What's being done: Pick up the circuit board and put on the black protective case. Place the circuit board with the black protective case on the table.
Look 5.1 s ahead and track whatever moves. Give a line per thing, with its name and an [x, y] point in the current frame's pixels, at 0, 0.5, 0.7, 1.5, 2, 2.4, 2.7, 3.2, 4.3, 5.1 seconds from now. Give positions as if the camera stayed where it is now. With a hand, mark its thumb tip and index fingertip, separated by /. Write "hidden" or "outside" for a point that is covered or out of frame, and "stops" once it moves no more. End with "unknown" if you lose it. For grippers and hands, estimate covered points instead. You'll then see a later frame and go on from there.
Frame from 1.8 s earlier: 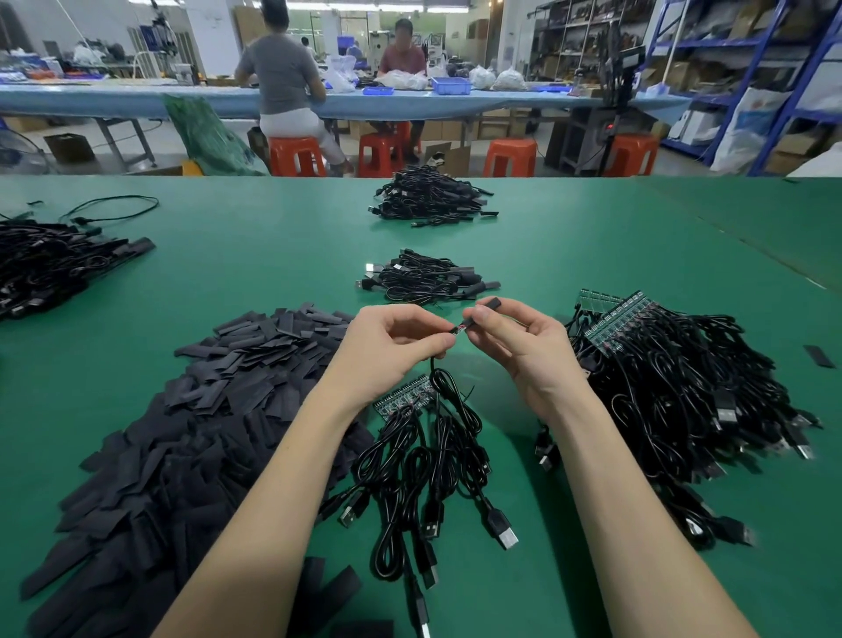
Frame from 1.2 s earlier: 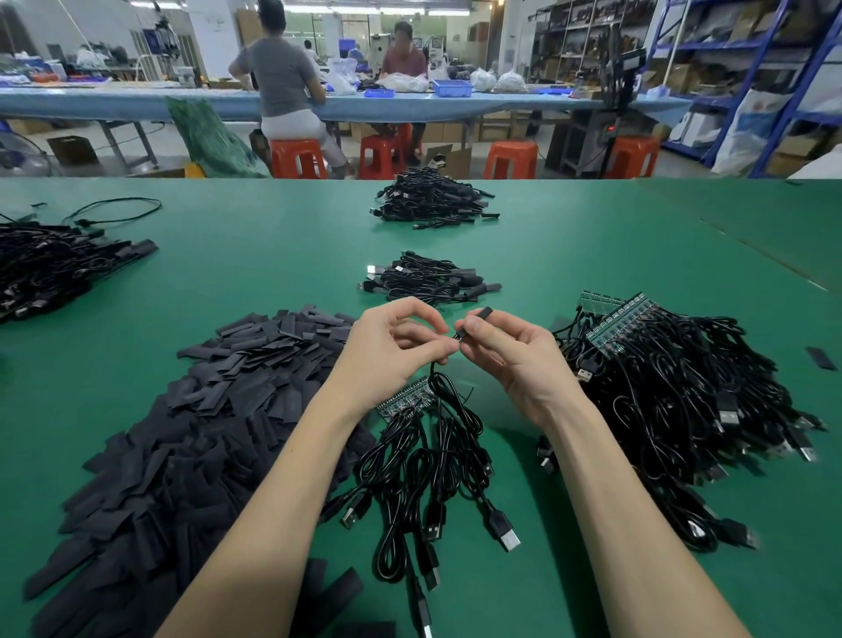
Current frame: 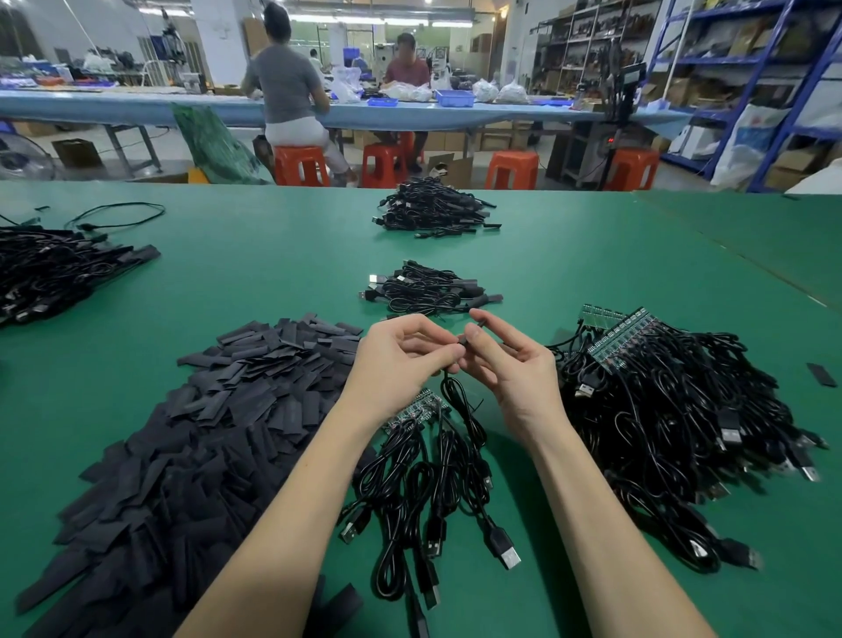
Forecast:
black USB cable with small circuit board: [455, 392] [481, 380] [457, 332] [445, 288] hidden hidden hidden hidden hidden hidden
black protective sleeve: [468, 333] [495, 304] [449, 246] hidden hidden hidden hidden hidden hidden hidden
circuit board strip with attached USB cables: [401, 466] [401, 466] [401, 466] [401, 466] [406, 462] [413, 436] [412, 438] [409, 451] [406, 469] [399, 481]
black USB cable with small circuit board: [443, 484] [443, 484] [443, 484] [443, 484] [450, 491] [448, 462] [449, 466] [451, 481] [468, 449] [452, 419]
black USB cable with small circuit board: [474, 478] [474, 478] [474, 478] [474, 478] [482, 490] [474, 460] [478, 462] [479, 477] [490, 471] [490, 471]
left hand: [459, 356]/[452, 348] [476, 360]/[465, 348] [458, 313]/[453, 296] [444, 294]/[442, 272] [434, 395]/[426, 389] [439, 349]/[434, 339] [445, 350]/[443, 345] [451, 363]/[453, 358] [437, 372]/[432, 366] [456, 338]/[464, 324]
right hand: [466, 331]/[469, 311] [501, 301]/[509, 287] [507, 308]/[504, 311] [440, 382]/[452, 392] [449, 407]/[451, 397] [454, 373]/[454, 354] [457, 331]/[453, 338] [453, 343]/[441, 352] [462, 328]/[463, 335] [371, 326]/[370, 330]

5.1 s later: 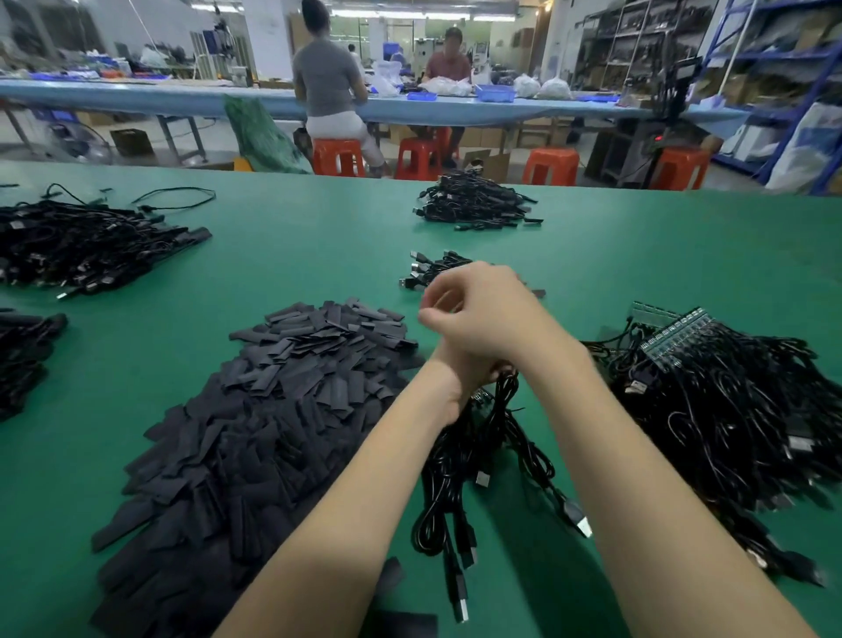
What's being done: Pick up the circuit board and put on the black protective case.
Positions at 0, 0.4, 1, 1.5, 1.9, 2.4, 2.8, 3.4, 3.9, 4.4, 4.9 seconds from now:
black USB cable with small circuit board: [497, 408] [499, 405] [501, 401] [492, 404] [476, 399] [473, 398] [469, 399] [463, 405] [482, 384] [483, 386] [488, 381]
black protective sleeve: hidden hidden hidden [543, 316] [557, 293] [559, 295] [555, 308] [537, 340] [554, 308] [549, 307] [540, 305]
right hand: [420, 310]/[418, 314] [392, 345]/[386, 332] [447, 277]/[463, 282] [532, 341]/[535, 310] [547, 308]/[557, 283] [550, 309]/[561, 283] [551, 324]/[560, 294] [535, 358]/[532, 328] [550, 313]/[543, 302] [542, 311]/[534, 302] [530, 314]/[524, 304]

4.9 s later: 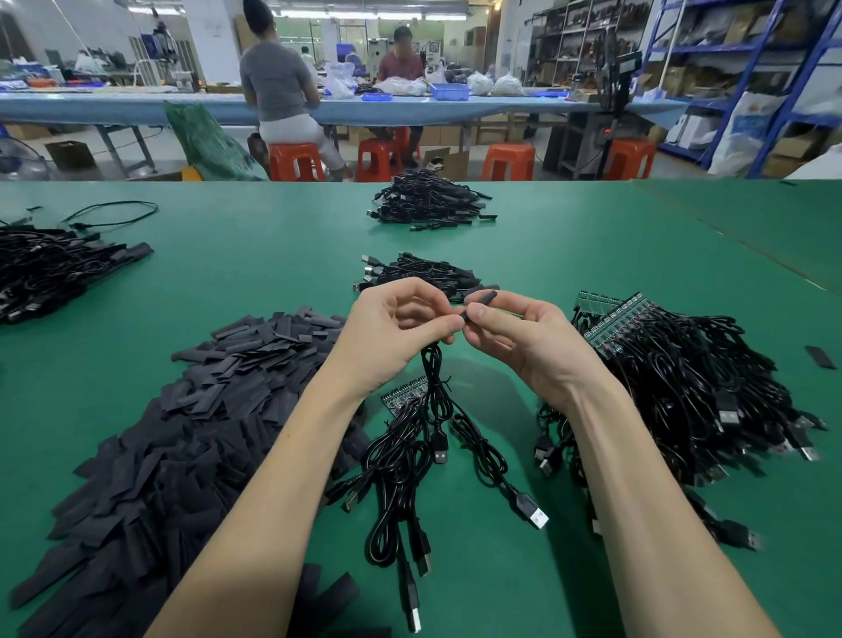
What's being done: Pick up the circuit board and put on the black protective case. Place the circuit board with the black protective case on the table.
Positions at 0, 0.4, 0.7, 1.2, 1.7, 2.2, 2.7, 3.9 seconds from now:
circuit board strip with attached USB cables: [393, 464] [393, 464] [393, 464] [393, 464] [393, 464] [414, 442] [417, 423] [412, 448]
black USB cable with small circuit board: [434, 381] [446, 386] [446, 380] [456, 322] [426, 280] hidden hidden hidden
black protective sleeve: [480, 303] [469, 296] [470, 292] [510, 273] hidden hidden hidden hidden
black USB cable with small circuit board: [483, 456] [483, 456] [483, 456] [483, 456] [483, 456] [494, 440] [487, 428] [492, 421]
left hand: [461, 324]/[448, 315] [461, 322]/[451, 316] [463, 317]/[454, 311] [478, 339]/[458, 312] [428, 286]/[417, 274] [434, 324]/[431, 334] [437, 331]/[434, 330] [432, 328]/[439, 353]
right hand: [471, 312]/[466, 302] [462, 303]/[471, 276] [468, 292]/[476, 274] [517, 268]/[523, 273] [439, 369]/[448, 363] [458, 373]/[451, 364] [458, 320]/[455, 327] [466, 314]/[467, 319]

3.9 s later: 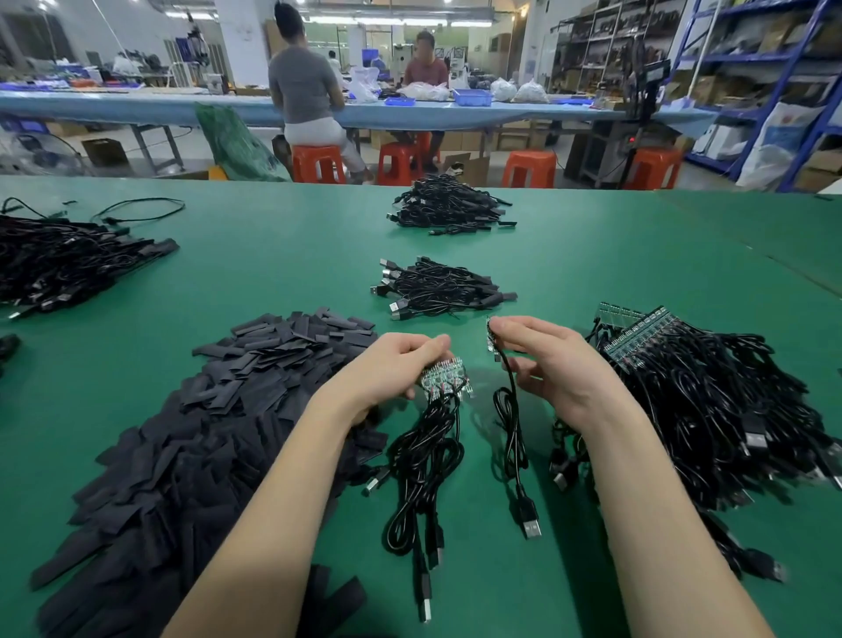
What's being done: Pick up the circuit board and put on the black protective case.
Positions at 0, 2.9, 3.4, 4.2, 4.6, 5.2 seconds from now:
black USB cable with small circuit board: [510, 431] [460, 413] [447, 405] [437, 421] [434, 425] [445, 409]
black protective sleeve: hidden [409, 275] [489, 289] [498, 315] [497, 336] [501, 316]
left hand: [449, 333]/[455, 359] [436, 340]/[448, 329] [461, 337]/[462, 325] [453, 361]/[465, 349] [453, 374]/[465, 365] [463, 336]/[465, 322]
right hand: [485, 321]/[486, 326] [384, 298]/[395, 278] [492, 290]/[497, 281] [495, 321]/[489, 307] [497, 346]/[490, 333] [494, 322]/[493, 311]

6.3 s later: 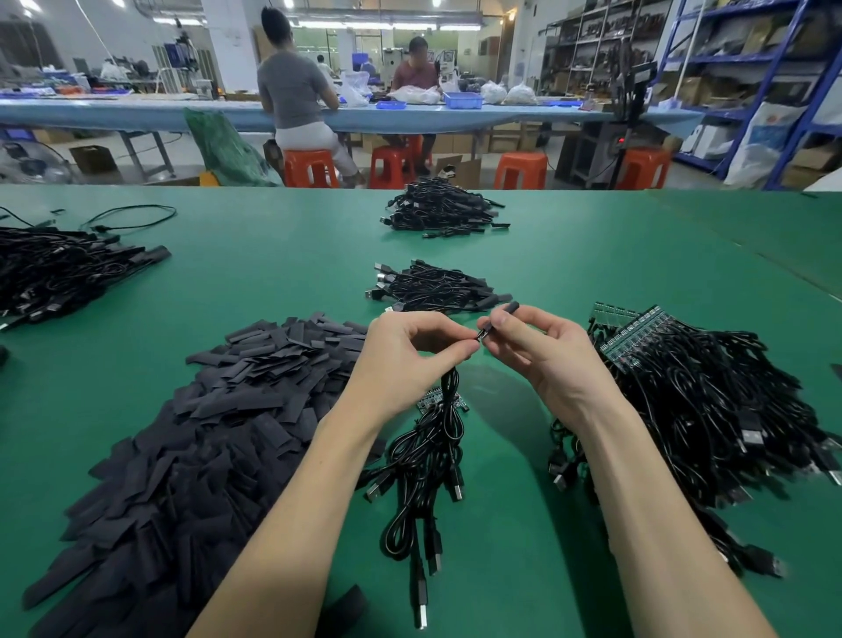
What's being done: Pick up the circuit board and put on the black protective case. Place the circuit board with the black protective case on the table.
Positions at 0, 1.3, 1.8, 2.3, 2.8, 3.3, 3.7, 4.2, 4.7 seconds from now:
circuit board strip with attached USB cables: [418, 471] [418, 471] [418, 471] [418, 471] [418, 471] [423, 461] [425, 459] [428, 445] [429, 446]
black USB cable with small circuit board: [450, 410] [456, 403] [453, 403] [471, 343] [446, 290] [449, 301] hidden hidden hidden
black protective sleeve: [501, 317] [487, 310] [484, 315] [529, 280] [491, 304] [485, 310] stops
black USB cable with small circuit board: hidden hidden hidden hidden [399, 458] [402, 455] [407, 446] [433, 383] [415, 443]
left hand: [475, 346]/[478, 337] [477, 337]/[470, 333] [472, 341]/[467, 332] [483, 346]/[465, 326] [445, 302]/[433, 284] [443, 304]/[441, 286] [433, 336]/[422, 344] [445, 358]/[445, 371] [458, 363]/[450, 351]
right hand: [496, 317]/[492, 320] [483, 310]/[487, 288] [478, 317]/[482, 296] [535, 284]/[548, 276] [472, 334]/[469, 345] [443, 377]/[463, 389] [441, 388]/[449, 367] [484, 364]/[485, 340] [453, 340]/[454, 349]

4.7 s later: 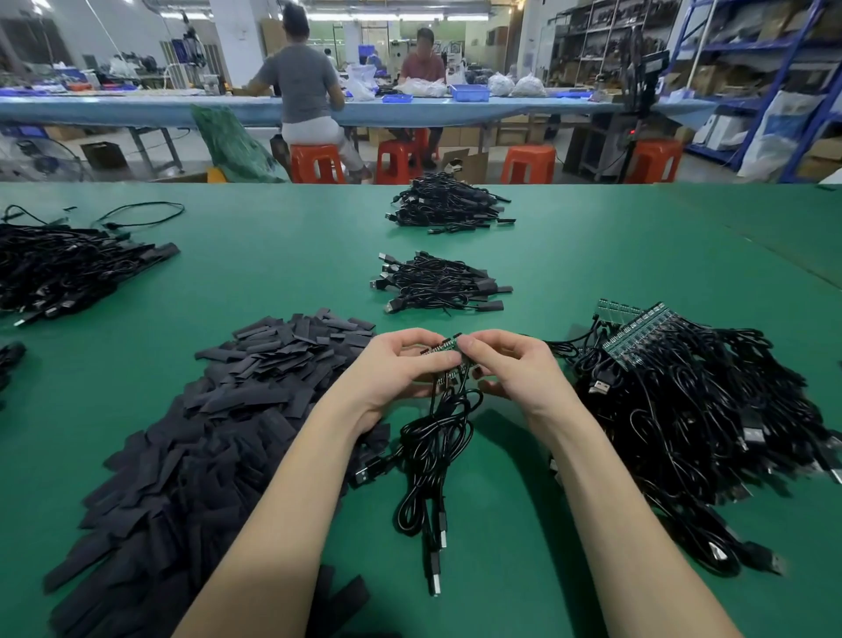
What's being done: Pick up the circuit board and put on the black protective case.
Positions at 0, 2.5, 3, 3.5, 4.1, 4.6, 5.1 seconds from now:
circuit board strip with attached USB cables: [432, 441] [432, 459] stops
black USB cable with small circuit board: [418, 438] [421, 401] [402, 413] [404, 414] [407, 411] [408, 405] [399, 411]
black protective sleeve: hidden hidden [486, 317] [497, 331] [501, 322] [499, 321] [489, 341]
left hand: [461, 359]/[454, 347] [454, 339]/[455, 332] [448, 333]/[452, 327] [456, 339]/[462, 334] [456, 352]/[460, 337] [457, 348]/[442, 337] [454, 361]/[440, 348]
right hand: [456, 337]/[457, 346] [379, 283]/[393, 284] [471, 323]/[471, 315] [474, 338]/[486, 331] [485, 326]/[489, 314] [485, 322]/[489, 312] [481, 343]/[479, 330]

